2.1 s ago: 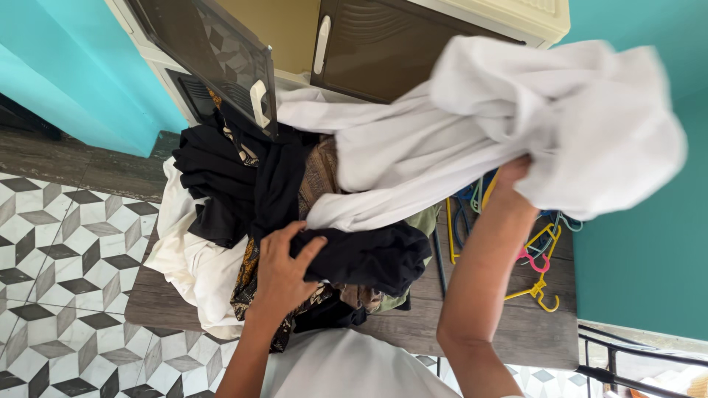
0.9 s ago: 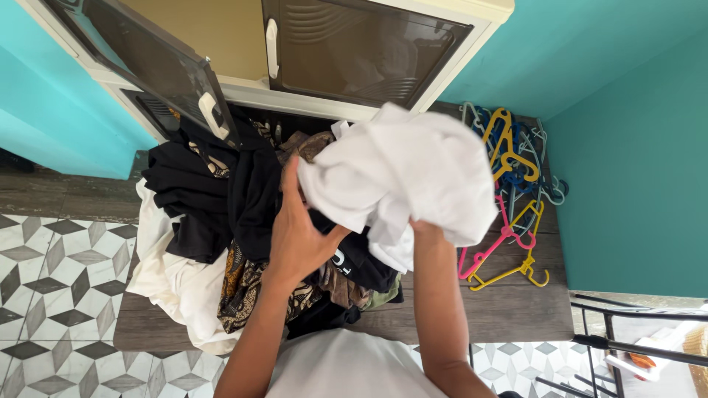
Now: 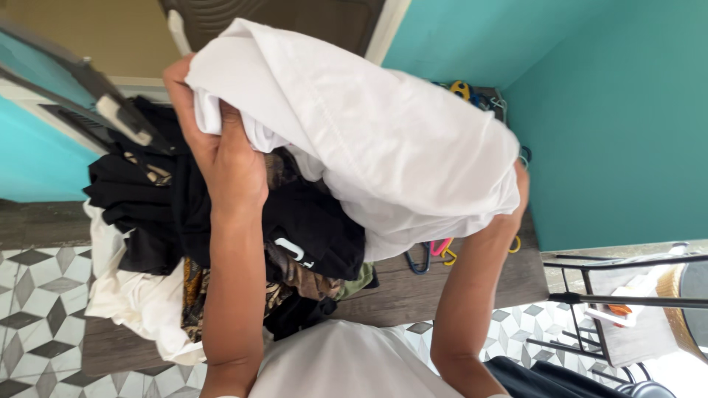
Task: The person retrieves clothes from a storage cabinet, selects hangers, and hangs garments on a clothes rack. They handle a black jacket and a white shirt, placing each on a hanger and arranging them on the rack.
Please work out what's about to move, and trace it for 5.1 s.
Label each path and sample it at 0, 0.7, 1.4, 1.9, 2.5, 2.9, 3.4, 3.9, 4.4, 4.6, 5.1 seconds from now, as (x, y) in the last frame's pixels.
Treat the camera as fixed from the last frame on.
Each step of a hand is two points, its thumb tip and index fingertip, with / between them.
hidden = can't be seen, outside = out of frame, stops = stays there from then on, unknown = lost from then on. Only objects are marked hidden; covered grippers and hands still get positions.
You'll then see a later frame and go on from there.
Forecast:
white printed T-shirt: (371, 144) (427, 137) (325, 191) (344, 243) (400, 222) (426, 199) (426, 217) (479, 224) (491, 229) (487, 217) (438, 228)
left hand: (231, 87)/(216, 72) (311, 53)/(306, 34) (234, 140)/(240, 105) (277, 261)/(291, 233) (443, 312)/(464, 293) (443, 313)/(468, 292) (434, 237)/(421, 226) (483, 333)/(493, 314) (446, 203)/(449, 185) (418, 145)/(418, 123) (408, 168)/(414, 162)
right hand: (490, 155)/(489, 125) (538, 162)/(528, 147) (442, 272)/(416, 259) (388, 229)/(394, 214) (445, 168)/(450, 158) (512, 161)/(519, 159) (491, 196)/(486, 200) (542, 165)/(543, 164) (581, 177)/(582, 177) (593, 187)/(594, 190) (494, 213)/(490, 211)

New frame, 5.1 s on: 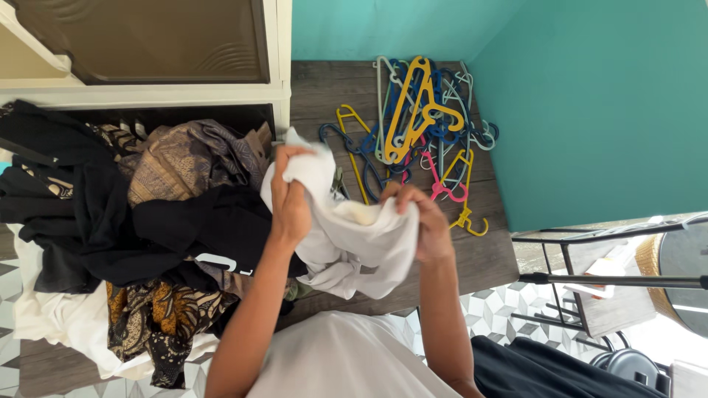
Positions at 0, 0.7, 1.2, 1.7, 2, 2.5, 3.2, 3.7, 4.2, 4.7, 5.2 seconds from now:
white printed T-shirt: (343, 232) (322, 220) (319, 224) (319, 224) (319, 220) (321, 225) (313, 221) (310, 224) (312, 223) (317, 228) (301, 210)
dark blue hanger with gray bar: (356, 166) (356, 166) (356, 166) (359, 180) (360, 187) (370, 186) (361, 200) (316, 213) (324, 217) (324, 221) (305, 214)
left hand: (302, 167)/(311, 159) (320, 201)/(306, 193) (324, 209)/(310, 194) (323, 206)/(309, 193) (322, 207)/(310, 189) (293, 185)/(284, 175) (264, 239)/(259, 202) (243, 209)/(243, 186) (255, 174)/(247, 176) (275, 170)/(265, 171) (332, 187)/(325, 187)
right hand: (408, 211)/(402, 209) (350, 223)/(349, 207) (374, 212)/(388, 201) (383, 217)/(387, 216) (380, 224)/(383, 217) (420, 240)/(416, 240) (433, 256)/(428, 260) (420, 260)/(412, 257) (422, 267)/(414, 257) (424, 267)/(424, 265) (403, 258)/(401, 255)

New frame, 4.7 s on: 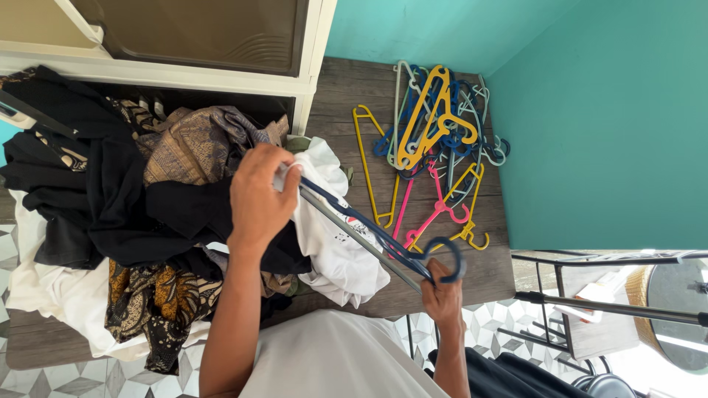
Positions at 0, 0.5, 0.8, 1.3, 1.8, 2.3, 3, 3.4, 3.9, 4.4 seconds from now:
white printed T-shirt: (335, 230) (322, 210) (340, 174) (356, 167) (376, 177) (384, 169) (398, 170) (406, 176) (419, 167) (407, 167)
dark blue hanger with gray bar: (374, 234) (384, 230) (406, 244) (426, 248) (449, 241) (520, 245) (477, 219) (457, 197) (448, 192) (421, 188)
left hand: (300, 166)/(291, 166) (357, 191)/(351, 190) (400, 234)/(393, 227) (405, 225)/(403, 184) (412, 241)/(423, 211) (376, 229)/(364, 215) (367, 237)/(363, 233) (355, 257)/(353, 250) (364, 222)/(358, 220) (359, 200)/(352, 199)
right hand: (430, 279)/(430, 277) (412, 268)/(410, 265) (400, 267)/(397, 262) (404, 272)/(406, 272) (405, 261)/(403, 253) (421, 229)/(417, 240) (441, 200)/(432, 214) (436, 179)/(429, 192) (421, 186)/(410, 193) (368, 203)/(384, 203)

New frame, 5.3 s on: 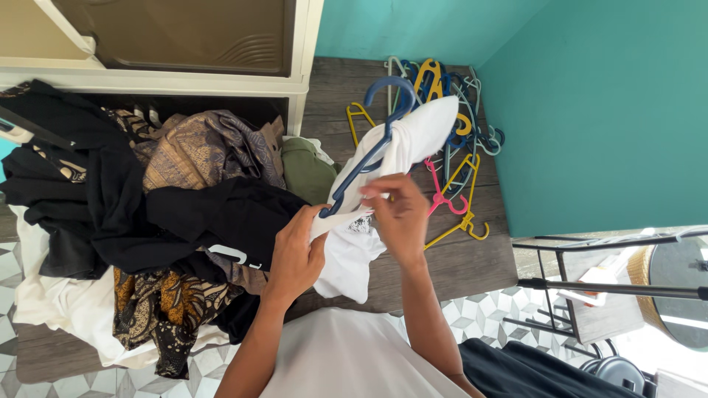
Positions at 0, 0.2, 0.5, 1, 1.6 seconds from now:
left hand: (323, 230)/(327, 207) (318, 231)/(320, 212) (318, 245)/(323, 219) (317, 244)/(319, 226) (320, 246)/(318, 228)
right hand: (369, 192)/(372, 183) (395, 169)/(412, 159) (389, 146)/(424, 120) (417, 120)/(416, 128) (434, 121)/(441, 123)

